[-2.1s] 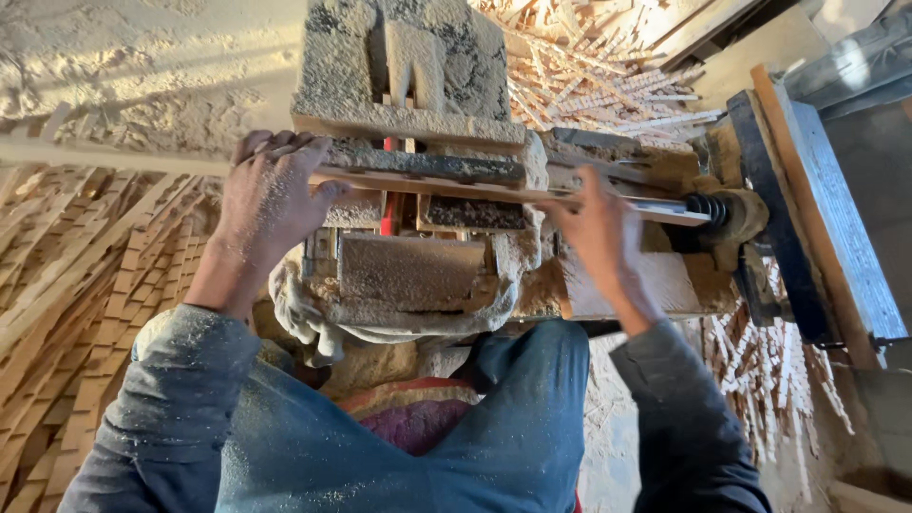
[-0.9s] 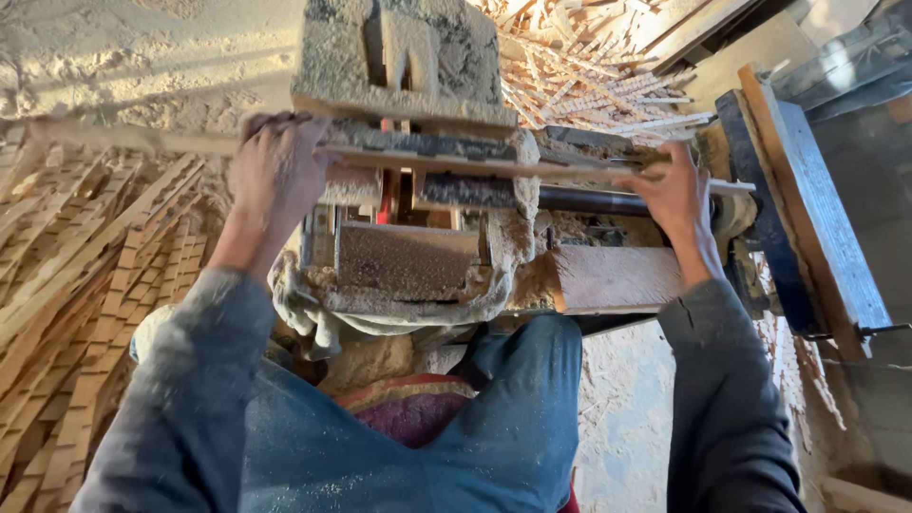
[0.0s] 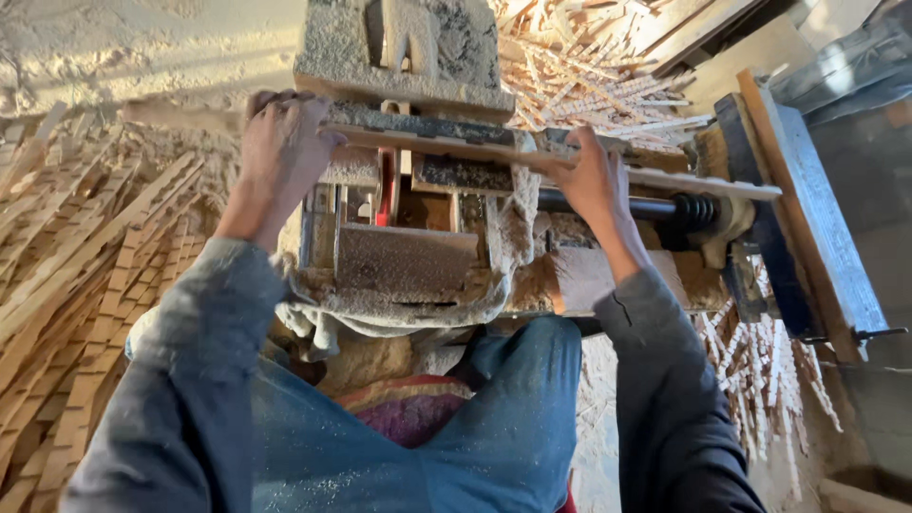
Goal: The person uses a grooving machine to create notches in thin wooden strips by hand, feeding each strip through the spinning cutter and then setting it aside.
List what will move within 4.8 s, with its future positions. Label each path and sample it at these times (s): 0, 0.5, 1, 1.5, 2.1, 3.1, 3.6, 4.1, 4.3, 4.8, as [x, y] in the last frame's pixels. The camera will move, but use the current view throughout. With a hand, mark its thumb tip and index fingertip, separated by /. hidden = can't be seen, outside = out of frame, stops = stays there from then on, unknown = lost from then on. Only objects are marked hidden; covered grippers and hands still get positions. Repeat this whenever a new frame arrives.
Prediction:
thin notched wooden strip: [449, 148] [503, 160] [545, 168] [564, 161] [547, 146] [197, 155] [223, 116] [234, 153] [246, 138] [247, 157]
left hand: [339, 136]/[325, 117] [328, 137]/[332, 115] [329, 123]/[330, 121] [336, 116]/[342, 111] [485, 171]/[472, 157] [286, 173]/[263, 216] [320, 125]/[323, 106] [342, 169]/[327, 136] [330, 142]/[312, 128] [334, 171]/[331, 140]
right hand: [538, 168]/[571, 150] [576, 176]/[619, 150] [613, 184]/[656, 157] [645, 181]/[689, 159] [708, 167]/[816, 80] [443, 170]/[447, 171] [466, 136]/[459, 129] [483, 170]/[494, 175] [490, 155]/[507, 161] [508, 173]/[547, 184]

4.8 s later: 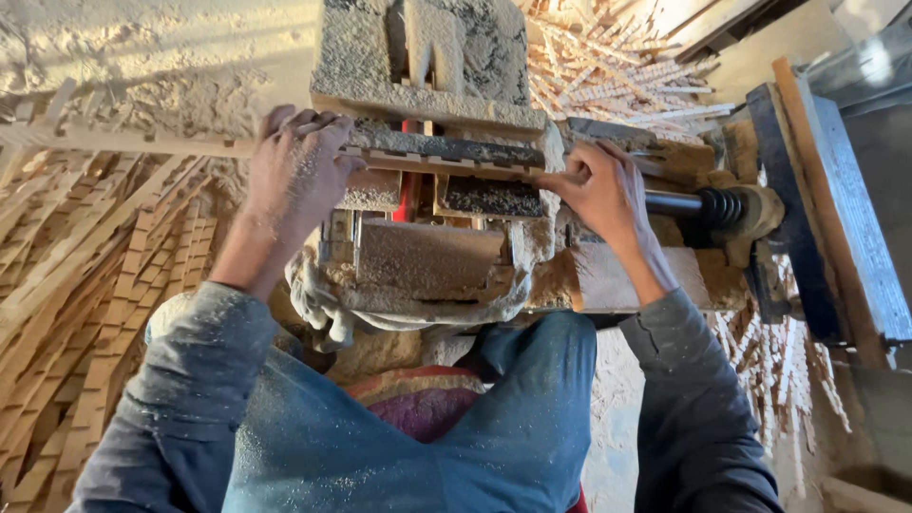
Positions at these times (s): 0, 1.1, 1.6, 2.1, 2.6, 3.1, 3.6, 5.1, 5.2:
thin notched wooden strip: [264, 150] [293, 145] [300, 139] [317, 139] [334, 144] [367, 152] [416, 155] [534, 153] [590, 178]
left hand: [352, 165]/[349, 132] [357, 159]/[351, 127] [356, 147]/[347, 130] [325, 142]/[331, 114] [352, 147]/[347, 117] [343, 145]/[344, 125] [342, 147]/[347, 121] [350, 122]/[346, 111] [351, 137]/[346, 126]
right hand: [534, 172]/[576, 185] [588, 183]/[638, 160] [618, 186]/[674, 156] [594, 173]/[641, 133] [562, 168]/[608, 145] [609, 171]/[654, 151] [653, 176]/[697, 149] [616, 163]/[656, 192] [640, 178]/[676, 206]

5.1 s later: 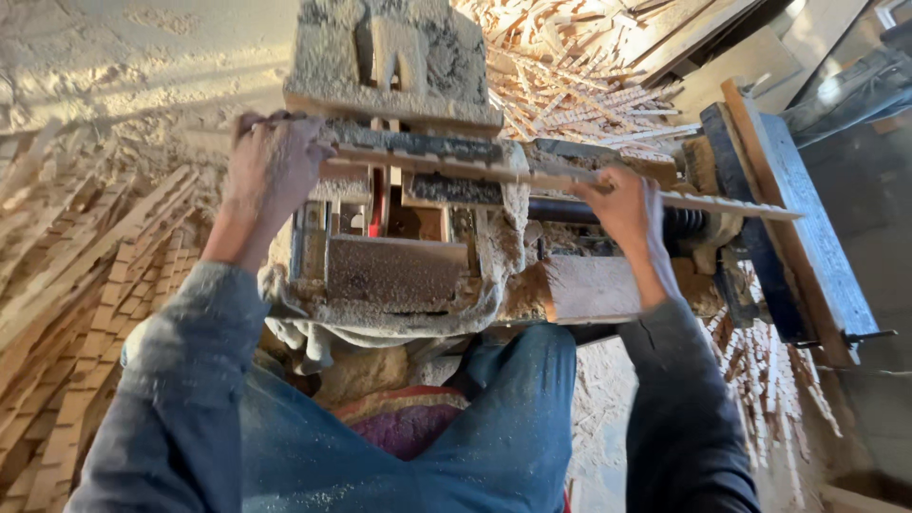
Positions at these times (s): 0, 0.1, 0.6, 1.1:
thin notched wooden strip: [496, 172] [549, 193] [508, 181] [545, 196]
left hand: [323, 151]/[319, 141] [323, 164]/[320, 154] [341, 165]/[325, 129] [345, 173]/[324, 149]
right hand: [572, 179]/[611, 203] [597, 191]/[631, 216] [547, 184]/[579, 150] [538, 188]/[577, 212]

